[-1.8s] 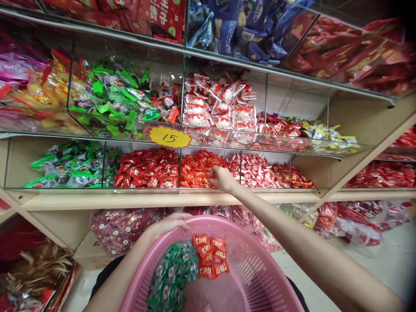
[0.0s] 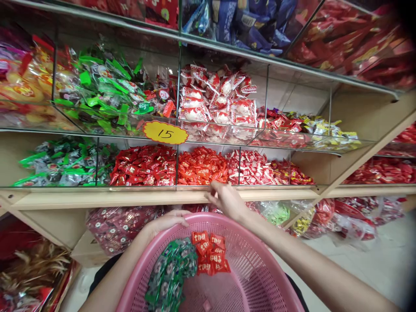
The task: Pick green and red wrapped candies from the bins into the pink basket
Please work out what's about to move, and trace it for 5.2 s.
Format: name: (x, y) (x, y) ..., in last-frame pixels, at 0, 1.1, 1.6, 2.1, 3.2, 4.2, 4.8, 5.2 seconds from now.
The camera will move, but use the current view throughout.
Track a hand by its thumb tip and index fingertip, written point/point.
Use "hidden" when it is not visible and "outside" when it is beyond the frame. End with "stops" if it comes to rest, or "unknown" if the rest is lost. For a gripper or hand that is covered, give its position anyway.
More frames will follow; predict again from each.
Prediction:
red wrapped candy: hidden (211, 229) (220, 244) (217, 245) hidden hidden hidden hidden
red wrapped candy: hidden hidden hidden hidden hidden hidden (201, 184) (207, 214)
right hand: (208, 196)/(209, 196) (214, 221)/(216, 229) (222, 245)/(225, 247) (210, 180)/(208, 180) (215, 235)/(213, 227) (185, 179)/(190, 176) (201, 182)/(202, 187) (208, 221)/(208, 217)

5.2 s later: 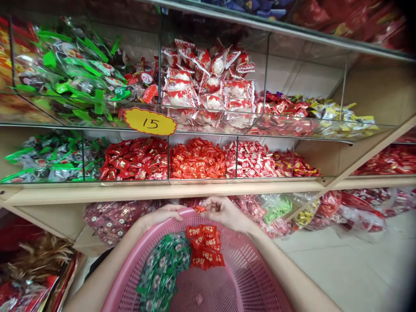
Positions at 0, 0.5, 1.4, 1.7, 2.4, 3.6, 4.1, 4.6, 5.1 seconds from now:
pink plastic basket: (198, 272) (192, 273) (184, 258) (185, 260) (185, 256) (183, 263) (184, 259) (184, 261) (184, 264)
red wrapped candy: (200, 209) (192, 233) (186, 232) (187, 233) (180, 224) hidden hidden hidden hidden
left hand: (183, 220)/(192, 213) (181, 221)/(192, 213) (173, 223)/(185, 213) (173, 224)/(185, 213) (165, 216)/(177, 206) stops
right hand: (201, 216)/(202, 212) (199, 234)/(196, 229) (198, 172)/(204, 169) (194, 172)/(203, 170) (204, 175)/(206, 170) (187, 220)/(186, 217) (207, 175)/(208, 173) (204, 174)/(205, 167) (210, 173)/(209, 165)

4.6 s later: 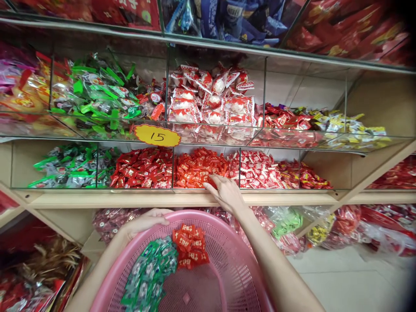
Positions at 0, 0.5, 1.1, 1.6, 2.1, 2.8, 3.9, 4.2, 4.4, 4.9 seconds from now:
pink plastic basket: (185, 273) (185, 276) (185, 282) (184, 283) (185, 282) (185, 282) (185, 284) (184, 283) (184, 278) (186, 275)
red wrapped candy: hidden (214, 180) (175, 238) (179, 242) hidden hidden hidden hidden hidden hidden
right hand: (207, 184)/(209, 177) (212, 183)/(211, 175) (174, 250)/(182, 254) (184, 266)/(183, 263) (194, 274)/(188, 268) (184, 242)/(188, 237) (196, 298)/(192, 294) (185, 309)/(191, 293) (179, 261)/(177, 257) (200, 180)/(199, 178)

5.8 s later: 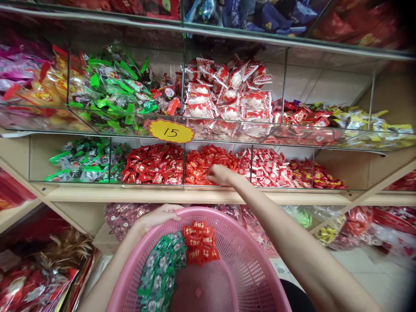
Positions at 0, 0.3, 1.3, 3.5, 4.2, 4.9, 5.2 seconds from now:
red wrapped candy: hidden (210, 176) (202, 231) (200, 229) (202, 230) (200, 231) hidden
right hand: (205, 179)/(211, 180) (208, 179)/(212, 181) (199, 237)/(204, 232) (200, 233)/(198, 219) (205, 229)/(205, 227) (201, 229)/(203, 227) (200, 183)/(199, 183)

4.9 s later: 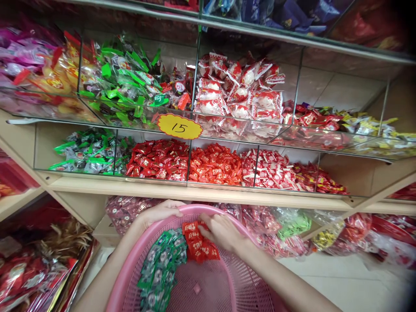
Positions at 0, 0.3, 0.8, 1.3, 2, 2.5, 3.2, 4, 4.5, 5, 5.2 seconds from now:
red wrapped candy: hidden hidden hidden (204, 179) (192, 219) (192, 223) (192, 227) hidden hidden hidden hidden
red wrapped candy: hidden hidden hidden hidden hidden hidden hidden hidden (216, 179) (212, 238) (210, 238)
right hand: (203, 225)/(204, 224) (204, 180)/(203, 180) (198, 184)/(207, 181) (201, 180)/(207, 181) (194, 225)/(196, 218) (193, 228)/(195, 218) (197, 194)/(199, 190) (191, 178)/(200, 171) (207, 183)/(214, 187) (216, 244)/(219, 239) (211, 243)/(215, 239)

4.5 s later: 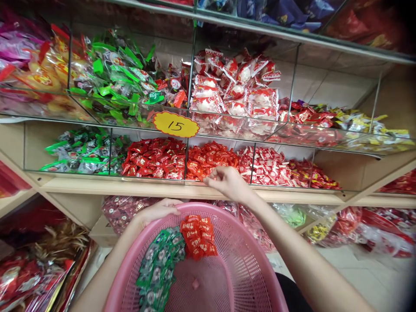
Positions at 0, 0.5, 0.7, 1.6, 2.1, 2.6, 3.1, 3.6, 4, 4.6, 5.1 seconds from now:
red wrapped candy: (213, 177) (210, 236) (208, 236) hidden hidden hidden hidden hidden hidden hidden hidden
red wrapped candy: hidden hidden hidden hidden hidden (221, 172) (220, 210) (206, 229) stops
right hand: (204, 181)/(211, 185) (214, 242)/(216, 236) (209, 241)/(213, 236) (219, 174)/(224, 175) (216, 173)/(222, 169) (218, 177)/(222, 173) (219, 215)/(219, 213) (206, 235)/(205, 225) (207, 237)/(207, 224) (216, 173)/(221, 173) unknown

